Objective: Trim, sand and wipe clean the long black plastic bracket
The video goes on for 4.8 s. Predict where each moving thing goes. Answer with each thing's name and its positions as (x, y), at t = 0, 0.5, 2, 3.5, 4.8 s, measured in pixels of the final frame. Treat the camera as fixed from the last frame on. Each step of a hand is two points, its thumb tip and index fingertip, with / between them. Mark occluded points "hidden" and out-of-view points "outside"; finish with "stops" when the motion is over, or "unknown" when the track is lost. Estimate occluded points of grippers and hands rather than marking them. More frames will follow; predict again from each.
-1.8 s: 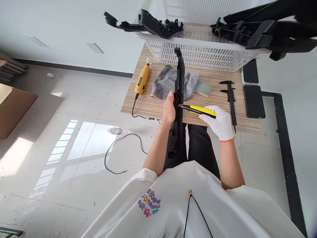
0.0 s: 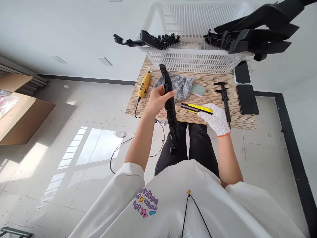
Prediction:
long black plastic bracket: (170, 109) (175, 113) (175, 114) stops
yellow utility knife: (197, 108) (194, 109) (197, 105) (198, 103) (197, 101)
left hand: (177, 91)/(169, 95) (168, 86)/(167, 100) (173, 92)/(171, 104) stops
right hand: (199, 113)/(199, 109) (197, 113)/(197, 108) (197, 111)/(200, 104) stops

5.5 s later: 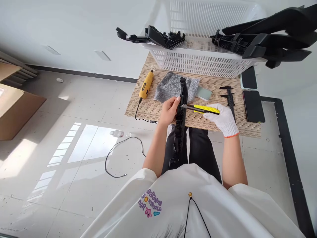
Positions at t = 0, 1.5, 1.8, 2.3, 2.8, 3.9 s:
yellow utility knife: (202, 109) (205, 104) (203, 108) (201, 109) (202, 107) (209, 102)
left hand: (180, 97)/(175, 108) (181, 97)/(175, 108) (181, 97)/(175, 108) (180, 98)/(175, 108) (180, 97)/(175, 108) (185, 95)/(184, 100)
right hand: (204, 113)/(205, 107) (204, 112)/(205, 105) (204, 113)/(205, 106) (204, 113)/(205, 106) (204, 113)/(205, 106) (209, 107)/(210, 102)

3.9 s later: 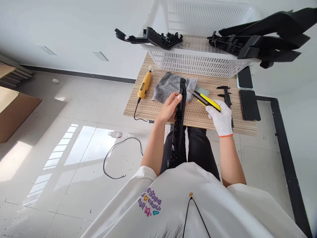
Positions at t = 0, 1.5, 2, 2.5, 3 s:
yellow utility knife: (206, 100) (197, 101) (200, 97) stops
right hand: (207, 106)/(208, 101) (201, 105)/(201, 99) stops

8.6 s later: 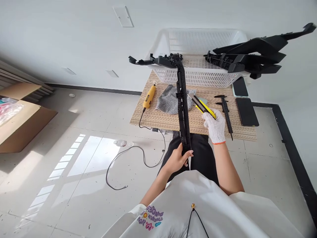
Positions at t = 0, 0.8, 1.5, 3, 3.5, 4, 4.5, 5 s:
long black plastic bracket: (183, 108) (181, 61) (177, 66) (180, 67) (182, 67) (179, 66) (182, 67) (182, 69)
yellow utility knife: (203, 106) (206, 107) (204, 113) (199, 115) (203, 116) (204, 112) (207, 115) (209, 113)
left hand: (192, 150)/(189, 150) (188, 115)/(183, 113) (180, 105)/(178, 100) (179, 111)/(181, 99) (181, 111)/(182, 99) (180, 111)/(181, 98) (181, 111)/(183, 100) (180, 112)/(183, 99)
right hand: (204, 114)/(205, 110) (206, 114)/(207, 110) (204, 118)/(205, 113) (201, 120)/(203, 114) (207, 121)/(207, 114) (209, 116)/(211, 112) (199, 112)/(205, 111) (203, 110)/(206, 109)

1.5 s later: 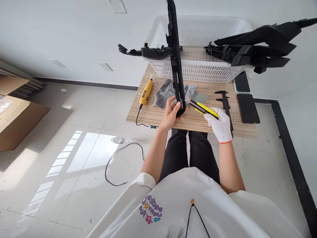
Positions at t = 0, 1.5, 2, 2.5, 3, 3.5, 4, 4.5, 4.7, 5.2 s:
long black plastic bracket: (176, 58) (179, 59) (181, 59) (178, 59) (182, 60) (181, 61) (181, 60) (176, 62) stops
yellow utility knife: (204, 110) (199, 112) (203, 113) (205, 110) (208, 112) (210, 110) (209, 110) (205, 114) (204, 115) (202, 119)
left hand: (180, 102)/(178, 97) (178, 108)/(180, 95) (180, 108)/(181, 95) (179, 107)/(180, 94) (180, 108)/(182, 96) stops
right hand: (205, 115)/(205, 110) (201, 117)/(203, 111) (208, 119)/(207, 112) (210, 113)/(213, 110) (199, 110)/(206, 109) (203, 107)/(207, 106) (203, 107)/(206, 104) (199, 110)/(201, 108) (197, 111)/(200, 108) (194, 115)/(197, 111)

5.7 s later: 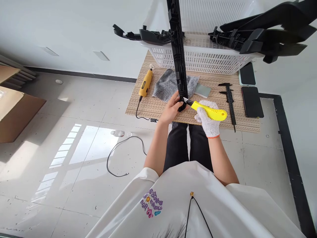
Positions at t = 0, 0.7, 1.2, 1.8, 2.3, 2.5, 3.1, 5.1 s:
long black plastic bracket: (177, 47) (178, 48) (178, 49) (180, 50) (176, 52) (179, 49) (179, 50) (185, 53)
yellow utility knife: (206, 110) (209, 109) (209, 108) (210, 108) (207, 109) (212, 108) (215, 106) (201, 112)
left hand: (183, 102)/(183, 87) (183, 102)/(184, 88) (183, 102)/(184, 88) (183, 104)/(185, 88) (187, 107)/(181, 86) (186, 104)/(184, 88) (183, 101)/(182, 89) (189, 102)/(185, 90)
right hand: (198, 107)/(200, 103) (202, 104)/(204, 102) (202, 104)/(204, 101) (203, 103)/(205, 101) (200, 103)/(203, 101) (207, 101)/(209, 100) (212, 101)/(213, 100) (192, 108)/(196, 102)

